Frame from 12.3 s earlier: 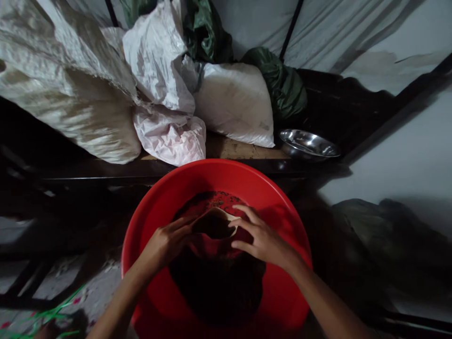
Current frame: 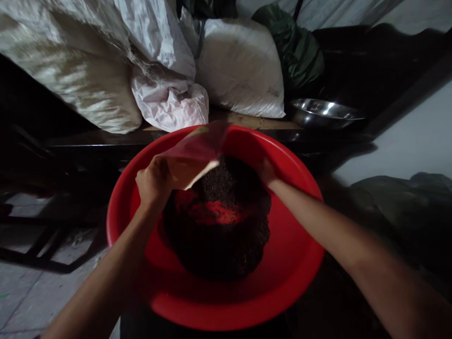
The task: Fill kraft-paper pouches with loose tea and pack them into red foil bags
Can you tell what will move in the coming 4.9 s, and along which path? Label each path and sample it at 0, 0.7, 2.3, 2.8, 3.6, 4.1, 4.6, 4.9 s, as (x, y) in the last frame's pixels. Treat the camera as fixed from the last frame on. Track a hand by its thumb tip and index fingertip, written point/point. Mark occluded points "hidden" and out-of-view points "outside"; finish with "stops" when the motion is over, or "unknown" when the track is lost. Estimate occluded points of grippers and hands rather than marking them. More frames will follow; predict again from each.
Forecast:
red kraft-lined pouch with gold label: (194, 156) (214, 178) (193, 168) (199, 169) stops
handful of dark loose tea: hidden hidden hidden hidden (236, 173) (240, 160) (244, 156) (242, 177)
left hand: (166, 164)/(168, 160) (189, 176)/(191, 161) (165, 173)/(159, 158) (171, 175)/(168, 157) (173, 172)/(172, 157) (177, 171)/(175, 158) (175, 171)/(173, 158) (170, 170)/(167, 156)
right hand: (253, 158)/(253, 157) (207, 249)/(196, 231) unknown

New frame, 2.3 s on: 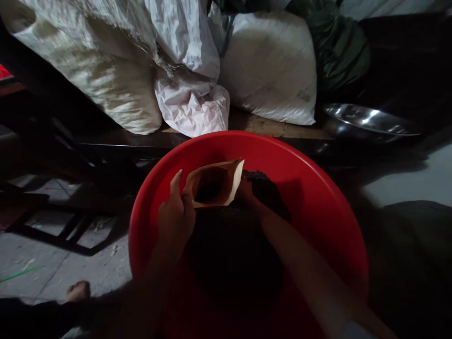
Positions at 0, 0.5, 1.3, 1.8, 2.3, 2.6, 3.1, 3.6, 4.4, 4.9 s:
handful of dark loose tea: hidden hidden (261, 196) (269, 187) (274, 181) (265, 196) hidden hidden hidden hidden
left hand: (185, 189)/(180, 171) (191, 192)/(188, 170) (194, 190)/(193, 171) (197, 189)/(195, 173) (195, 189)/(193, 172) (190, 188)/(188, 170) (190, 188)/(191, 172) (188, 190)/(189, 172) (187, 190)/(189, 172) (191, 186)/(193, 171)

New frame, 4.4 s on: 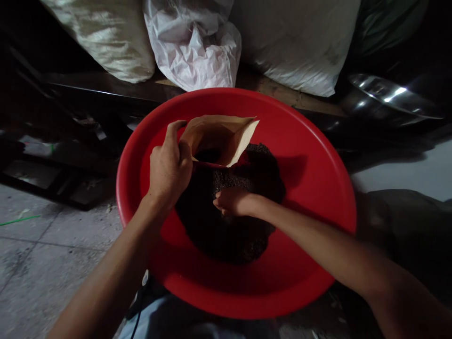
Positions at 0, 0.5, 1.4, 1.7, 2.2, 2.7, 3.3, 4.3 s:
red kraft-lined pouch with gold label: (218, 141) (221, 142) (219, 138) (217, 144) (225, 121) (226, 124) (227, 128) (227, 129)
left hand: (182, 144)/(185, 124) (187, 139)/(190, 123) (185, 135)/(188, 122) (184, 138)/(187, 125) (198, 115)/(202, 106) unknown
right hand: (224, 211)/(223, 210) (222, 191)/(220, 193) (213, 180)/(209, 179) (196, 179)/(192, 181) (223, 191)/(213, 184) (242, 177)/(239, 175) (241, 172)/(243, 182) (250, 167)/(241, 162)

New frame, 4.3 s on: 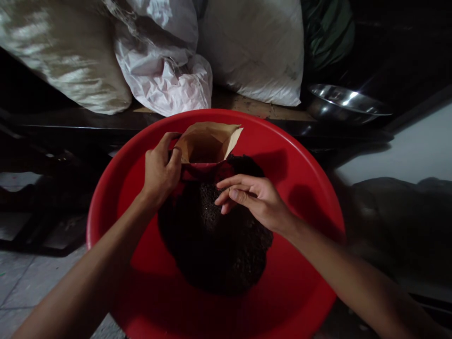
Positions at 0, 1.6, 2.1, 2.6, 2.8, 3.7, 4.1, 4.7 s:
red kraft-lined pouch with gold label: (206, 151) (218, 160) (210, 194) stops
left hand: (178, 147)/(184, 137) (201, 160)/(198, 144) (266, 230)/(271, 222) (290, 266)/(289, 223) (288, 263)/(290, 225) (279, 264)/(291, 224) (286, 259)/(289, 226) (286, 241)/(291, 251)
right hand: (228, 192)/(219, 187) (228, 210)/(228, 214) (224, 264)/(231, 259) unknown

